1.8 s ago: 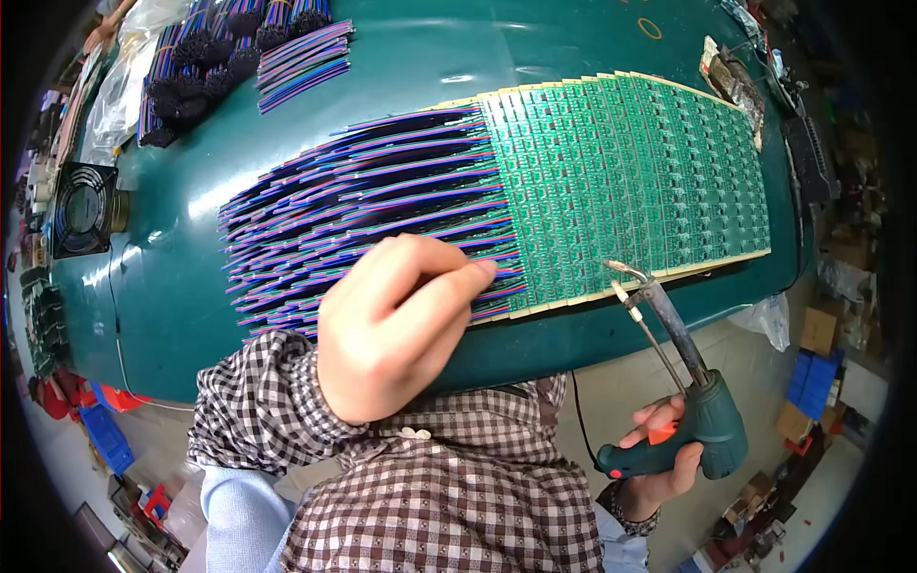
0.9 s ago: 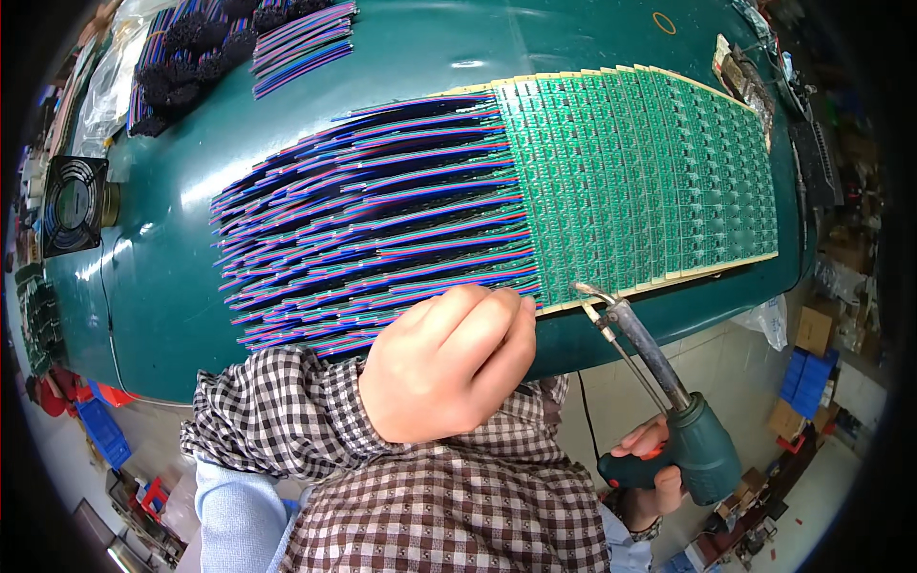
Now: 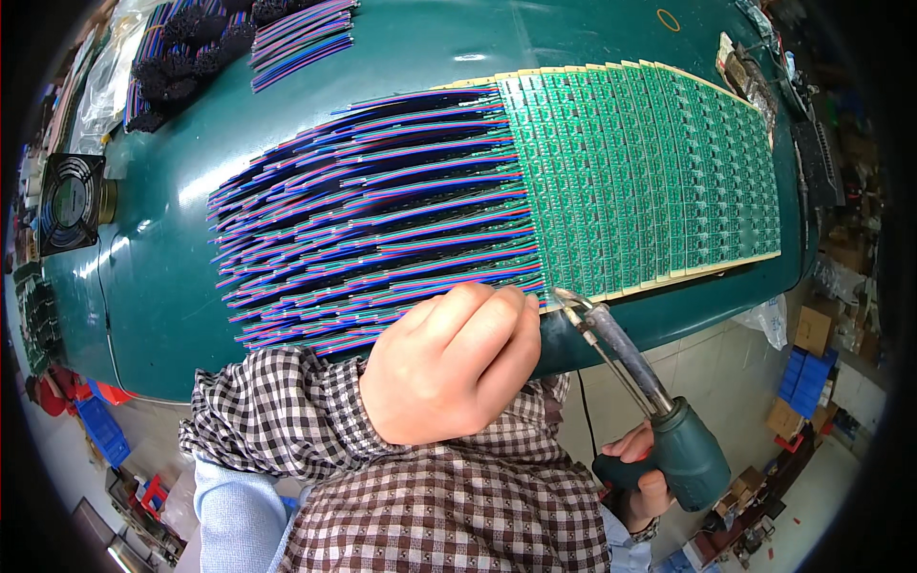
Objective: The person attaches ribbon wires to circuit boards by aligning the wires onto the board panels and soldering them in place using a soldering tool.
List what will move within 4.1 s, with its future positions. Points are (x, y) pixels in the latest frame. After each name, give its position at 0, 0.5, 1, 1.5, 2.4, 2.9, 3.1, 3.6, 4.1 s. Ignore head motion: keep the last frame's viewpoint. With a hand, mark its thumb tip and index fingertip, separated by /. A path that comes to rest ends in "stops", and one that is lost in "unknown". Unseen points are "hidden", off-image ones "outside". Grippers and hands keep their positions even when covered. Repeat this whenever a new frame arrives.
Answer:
right hand: (650, 475)/(628, 447) (655, 483)/(653, 411) (657, 478)/(630, 450) (654, 480)/(629, 451) (651, 480)/(644, 419) (660, 481)/(628, 455) (661, 479)/(629, 450) (651, 482)/(627, 447) (654, 481)/(634, 433)

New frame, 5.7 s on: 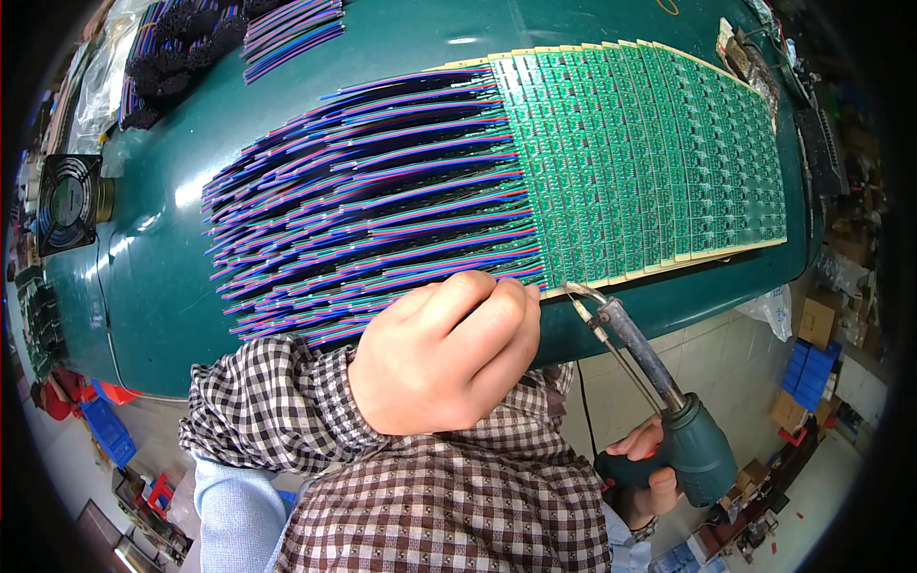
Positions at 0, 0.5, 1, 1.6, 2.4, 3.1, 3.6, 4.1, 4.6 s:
green soldering gun: (691, 425) (742, 355) (738, 294) (733, 288) (845, 217) (751, 219) (729, 219) (727, 222) (740, 220)
multicolored ribbon wire: hidden (538, 286) (458, 315) stops
multicolored ribbon wire: hidden hidden hidden (328, 55) (509, 52) (508, 69) stops
right hand: (664, 479)/(640, 438) (743, 406)/(694, 340) (746, 339)/(707, 285) (738, 331)/(698, 278) (860, 269)/(799, 203) (749, 277)/(702, 227) (720, 268)/(688, 225) (714, 272)/(687, 229) (732, 269)/(694, 224)

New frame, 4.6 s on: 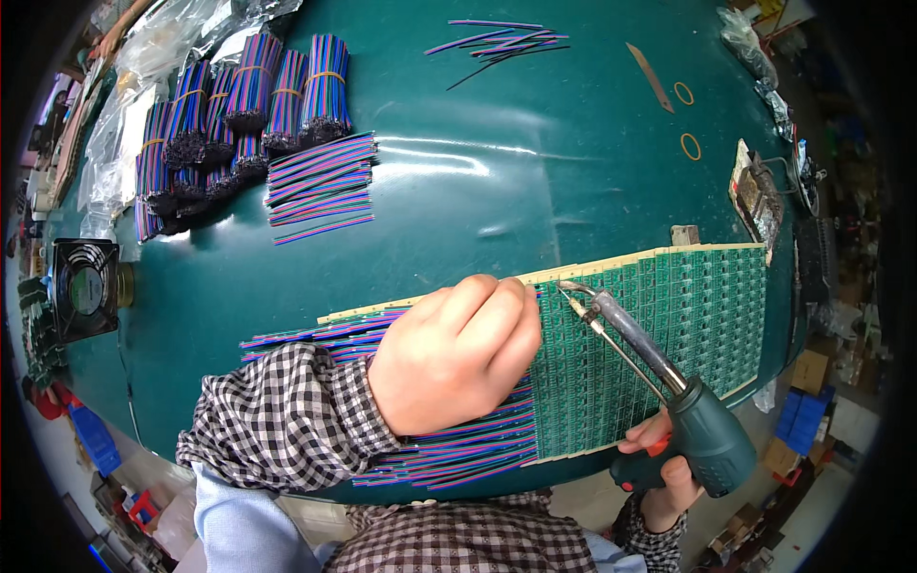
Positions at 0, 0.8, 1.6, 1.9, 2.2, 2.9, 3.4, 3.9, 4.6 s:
right hand: (673, 462)/(666, 397) (664, 463)/(659, 403) (673, 463)/(666, 400) (674, 465)/(668, 401) (668, 467)/(661, 403) (665, 465)/(656, 406) (672, 472)/(656, 417) (665, 472)/(639, 440) (658, 469)/(653, 409)

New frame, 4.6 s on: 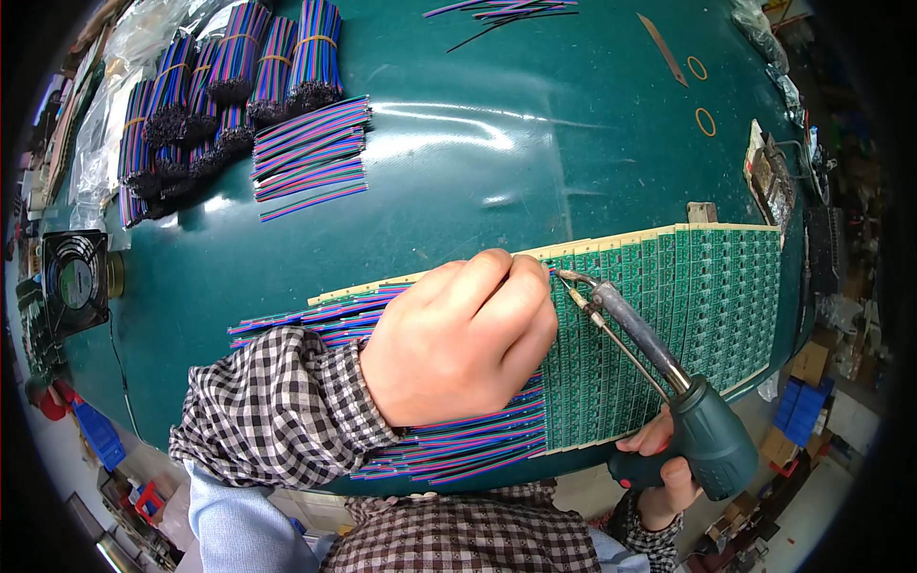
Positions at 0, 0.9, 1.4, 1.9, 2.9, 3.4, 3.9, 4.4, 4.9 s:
green soldering gun: (701, 410) (727, 402) (730, 408) (735, 426) (737, 409) (731, 409) (722, 409) (709, 415) (697, 414)
multicolored ribbon wire: (552, 271) (482, 279) (436, 285) stops
multicolored ribbon wire: hidden hidden (343, 191) (274, 167) (550, 278) stops
left hand: (513, 318)/(538, 280) (467, 307)/(504, 264) (327, 193)/(319, 184) (260, 200)/(273, 168) (514, 339)/(548, 291) (512, 326)/(545, 286) (514, 330)/(543, 284) stops
right hand: (673, 463)/(666, 397) (719, 451)/(691, 393) (724, 450)/(702, 399) (723, 465)/(703, 411) (731, 452)/(702, 398) (720, 459)/(698, 397) (709, 458)/(690, 396) (688, 469)/(674, 401) (671, 467)/(661, 400)

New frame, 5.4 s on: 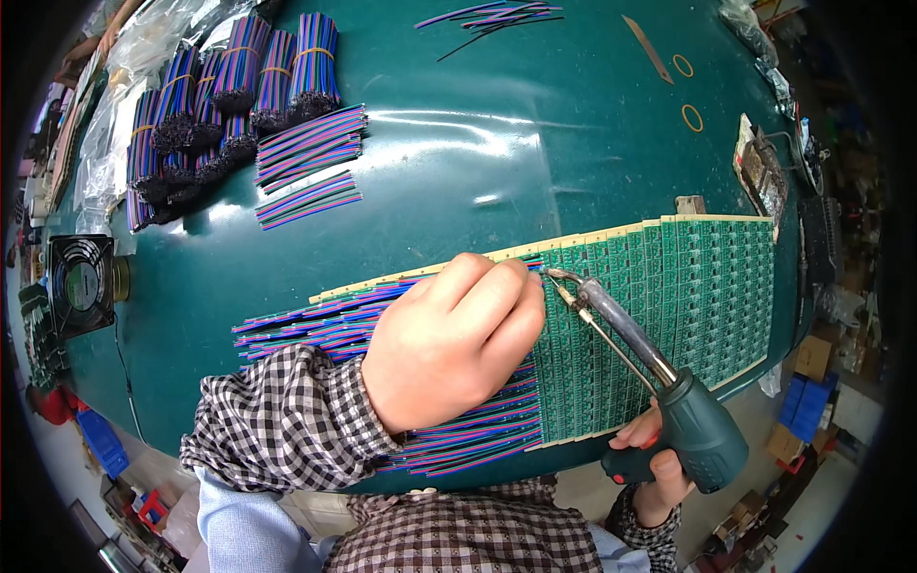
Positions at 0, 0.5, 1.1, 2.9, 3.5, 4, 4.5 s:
right hand: (665, 455)/(656, 392) (679, 460)/(670, 389) (673, 462)/(661, 395) (673, 463)/(659, 398) (670, 464)/(648, 414) (666, 464)/(655, 401) (673, 463)/(653, 411)

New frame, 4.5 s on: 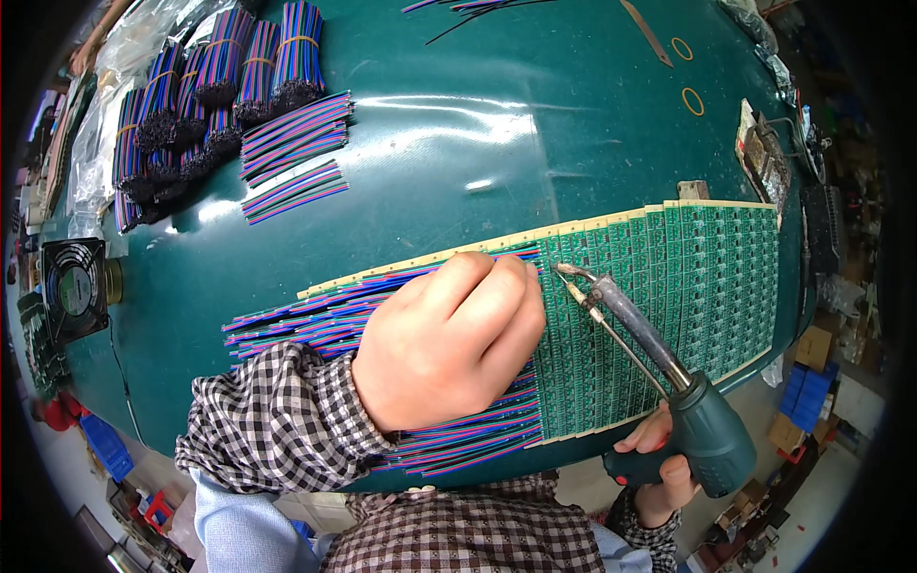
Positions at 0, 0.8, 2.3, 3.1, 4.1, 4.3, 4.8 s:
green soldering gun: (701, 405) (697, 409) (701, 409) (714, 398) (731, 420) (742, 416) (727, 416)
multicolored ribbon wire: (539, 268) hidden (539, 269) (446, 268) stops
multicolored ribbon wire: hidden hidden hidden (322, 195) (271, 200) (532, 283) (535, 279)
right hand: (678, 461)/(656, 405) (674, 465)/(659, 398) (673, 464)/(657, 399) (712, 444)/(682, 383) (723, 465)/(696, 401) (729, 472)/(704, 404) (709, 475)/(690, 407)

